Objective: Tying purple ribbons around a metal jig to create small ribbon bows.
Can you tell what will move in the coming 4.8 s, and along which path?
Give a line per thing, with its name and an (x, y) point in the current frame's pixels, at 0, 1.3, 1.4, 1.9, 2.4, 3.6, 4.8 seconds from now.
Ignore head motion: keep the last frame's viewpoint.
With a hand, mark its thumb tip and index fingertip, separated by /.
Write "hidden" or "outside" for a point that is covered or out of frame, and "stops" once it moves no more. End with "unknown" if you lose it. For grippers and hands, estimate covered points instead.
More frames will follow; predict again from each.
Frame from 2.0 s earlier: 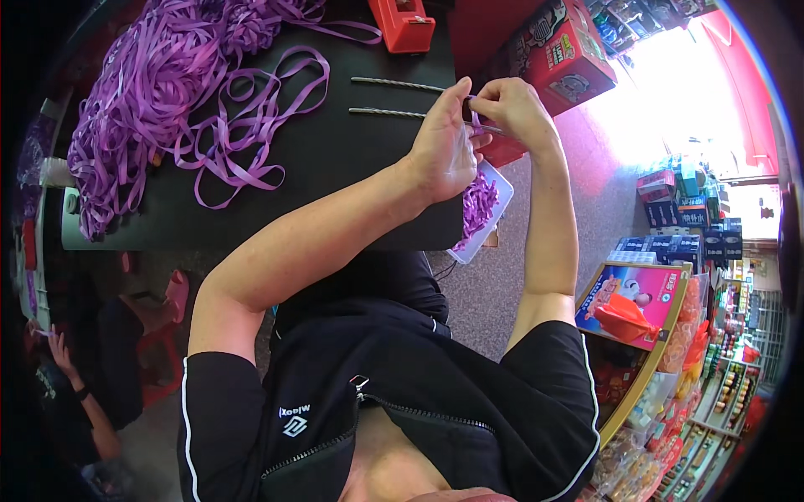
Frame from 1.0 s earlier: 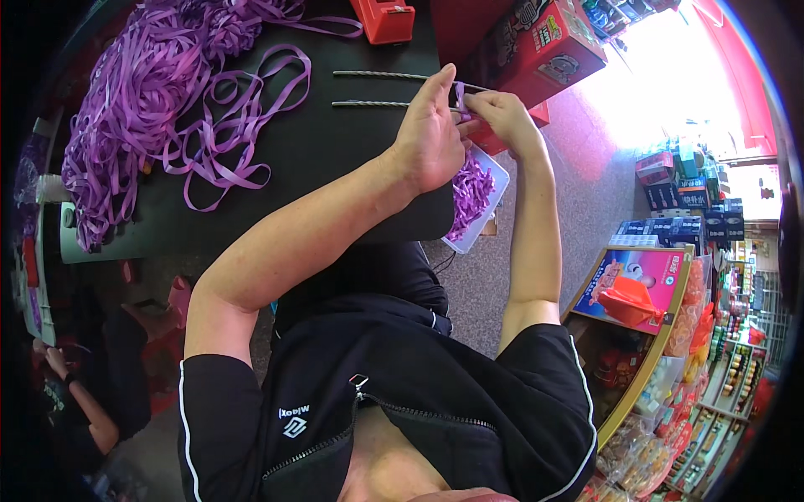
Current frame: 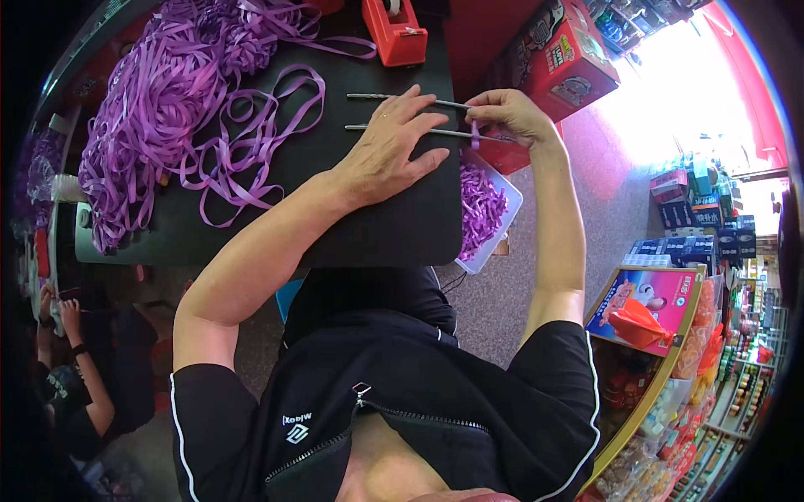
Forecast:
purple ribbon loop: (231, 179) (231, 179) (231, 179) (231, 179) (245, 176) (457, 291) (420, 309)
left hand: (443, 157)/(442, 121) (474, 199)/(491, 176) (474, 226)/(495, 205) (255, 275)/(233, 249) (244, 255)/(225, 244) (404, 304)/(412, 265) (397, 329)/(402, 315)
right hand: (472, 111)/(467, 108) (497, 197)/(494, 188) (486, 215)/(482, 206) (518, 213)/(527, 194) (237, 165)/(264, 153) (692, 197)/(654, 187) (430, 290)/(421, 271)

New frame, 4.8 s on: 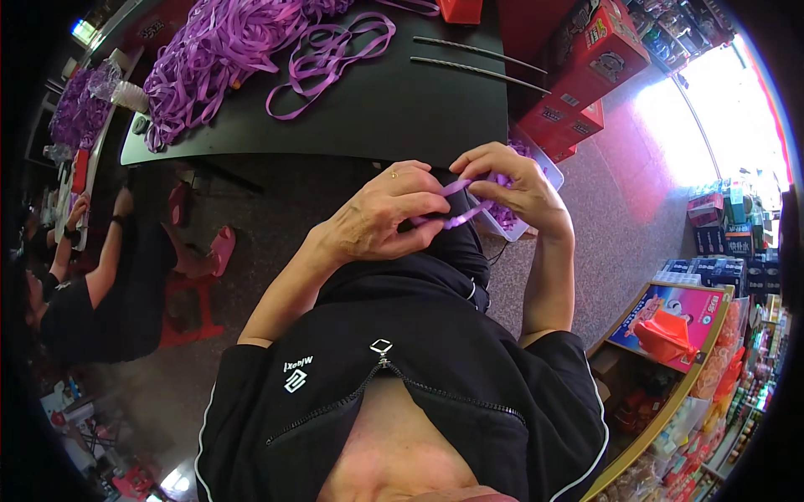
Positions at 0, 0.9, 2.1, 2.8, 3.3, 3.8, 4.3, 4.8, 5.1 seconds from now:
purple ribbon loop: (462, 203) (521, 227) (524, 77) (501, 85) (504, 81) (507, 82) (506, 85) (496, 105) (488, 103)
left hand: (437, 224)/(444, 207) (528, 193)/(533, 187) (525, 66)/(523, 60) (512, 62)/(509, 57) stops
right hand: (473, 190)/(465, 173) (547, 203)/(550, 189) (523, 82)/(526, 82) (499, 82)/(498, 74) (501, 83)/(497, 77) (502, 73)/(498, 67) (501, 76)/(498, 69) (484, 128)/(484, 125) (468, 145)/(468, 143)

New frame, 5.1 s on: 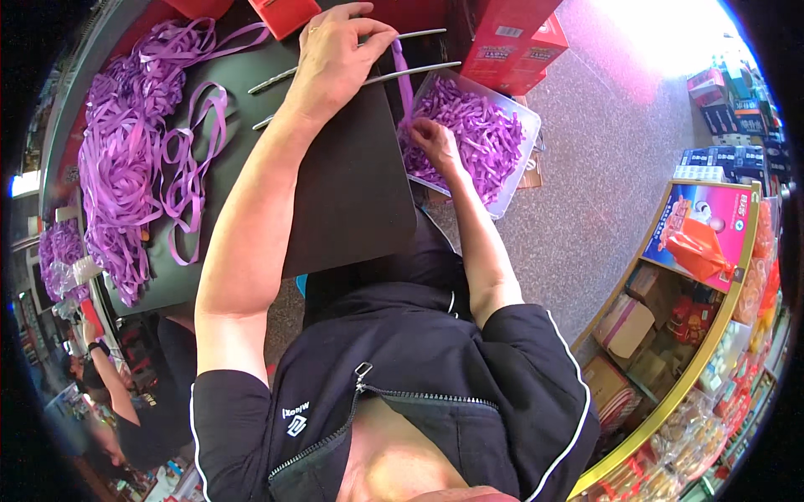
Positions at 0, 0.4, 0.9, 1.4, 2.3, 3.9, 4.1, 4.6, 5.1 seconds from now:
purple ribbon loop: (404, 85) (416, 82) (428, 79) (416, 86) (420, 96) (429, 121) (432, 148) (480, 166) (499, 161)
left hand: (392, 36)/(389, 28) (391, 34)/(387, 30) (389, 35)/(386, 33) (391, 34)/(386, 31) (390, 34)/(386, 31) (390, 31)/(390, 26) (396, 27)/(399, 24) (405, 28)/(408, 24) (417, 27)/(417, 22)
right hand: (410, 131)/(411, 126) (431, 128)/(427, 130) (458, 106)/(455, 109) (430, 110)/(430, 122) (447, 139)/(449, 146) (450, 197)/(451, 190) (455, 253)/(456, 242) (511, 324)/(518, 304) (550, 323)/(568, 287)

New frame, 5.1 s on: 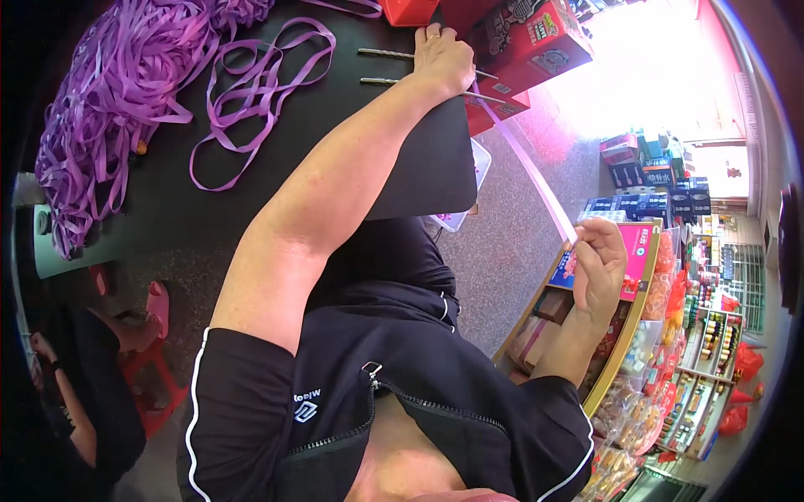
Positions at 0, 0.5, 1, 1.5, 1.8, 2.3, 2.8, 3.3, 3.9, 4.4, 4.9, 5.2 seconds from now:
purple ribbon loop: (526, 163) (541, 154) (486, 168) (551, 127) (499, 43) (450, 56) (451, 92) (476, 123) (480, 125) (492, 122) (474, 60) (459, 71)
left hand: (468, 65)/(465, 62) (468, 65)/(461, 60) (462, 63)/(455, 63) (459, 61)/(451, 58) (455, 67)/(454, 64) stops
right hand: (575, 244)/(585, 219) (603, 221)/(610, 205) (513, 285)/(508, 265) (647, 195)/(646, 171) outside outside (433, 118)/(420, 113) (523, 183)/(508, 159) (525, 177)/(507, 159) (542, 175)/(522, 150) (537, 27)/(512, 5) (492, 33)/(465, 21)

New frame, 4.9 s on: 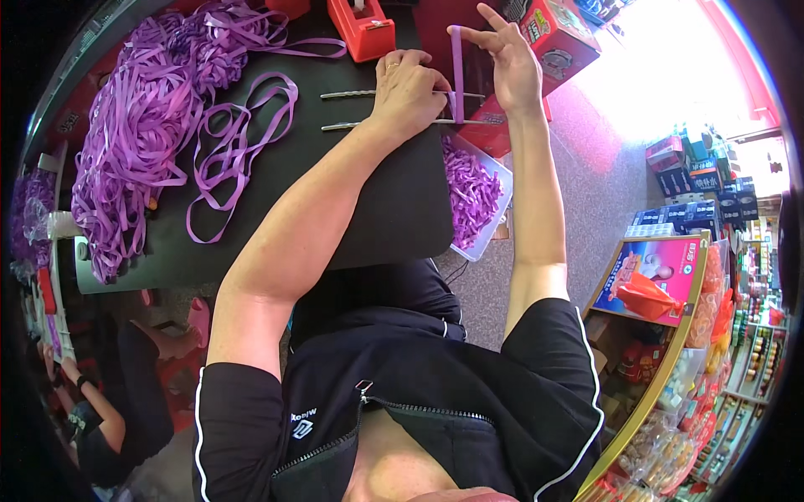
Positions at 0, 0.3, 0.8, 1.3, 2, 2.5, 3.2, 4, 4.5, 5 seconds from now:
purple ribbon loop: (457, 82) (451, 94) (453, 112) (455, 113) (457, 111) (457, 114) (452, 114) (459, 119) (453, 118) (447, 117)
piece of clear tape: hidden hidden hidden hidden hidden hidden hidden (383, 7) (398, 12) (390, 24)
left hand: (440, 96)/(445, 87) (439, 98)/(443, 87) (437, 95)/(443, 88) (433, 80)/(442, 73) (447, 74)/(466, 88) (428, 66)/(450, 76) (424, 76)/(457, 79) (433, 76)/(467, 83) unknown
right hand: (516, 30)/(488, 10) (483, 45)/(455, 38) (484, 133)/(471, 117) (487, 131)/(473, 121) (491, 117)/(477, 114) (494, 75)/(489, 70) (375, 2)/(382, 13) (379, 3)/(389, 14) (409, 5)/(412, 17) (397, 29)/(404, 44)

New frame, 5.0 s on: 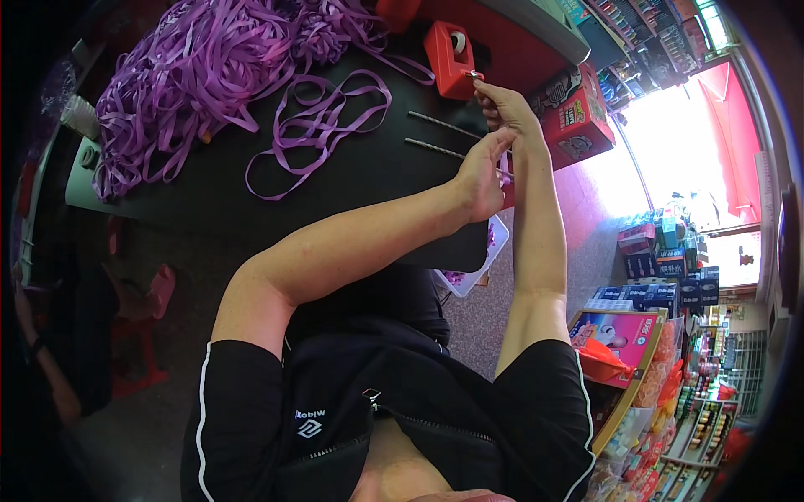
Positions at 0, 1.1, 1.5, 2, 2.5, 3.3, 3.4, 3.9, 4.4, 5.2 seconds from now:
piece of clear tape: (474, 75) (470, 81) (514, 125) (515, 153) (543, 152) (519, 158) (520, 157) (502, 152) (497, 157) hidden
left hand: (504, 125)/(526, 137) (493, 123)/(515, 132) (504, 134)/(509, 138) (510, 146)/(510, 144) (512, 147)/(513, 146) (514, 149)/(517, 149) (514, 149)/(518, 147) (500, 143)/(502, 137) unknown
right hand: (477, 82)/(477, 95) (465, 88)/(464, 96) (519, 129)/(512, 137) (526, 156)/(514, 159) (550, 157)/(548, 156) (530, 164)/(520, 157) (531, 163)/(522, 156) (506, 154)/(504, 156) (498, 159)/(503, 160) (511, 169)/(499, 166)

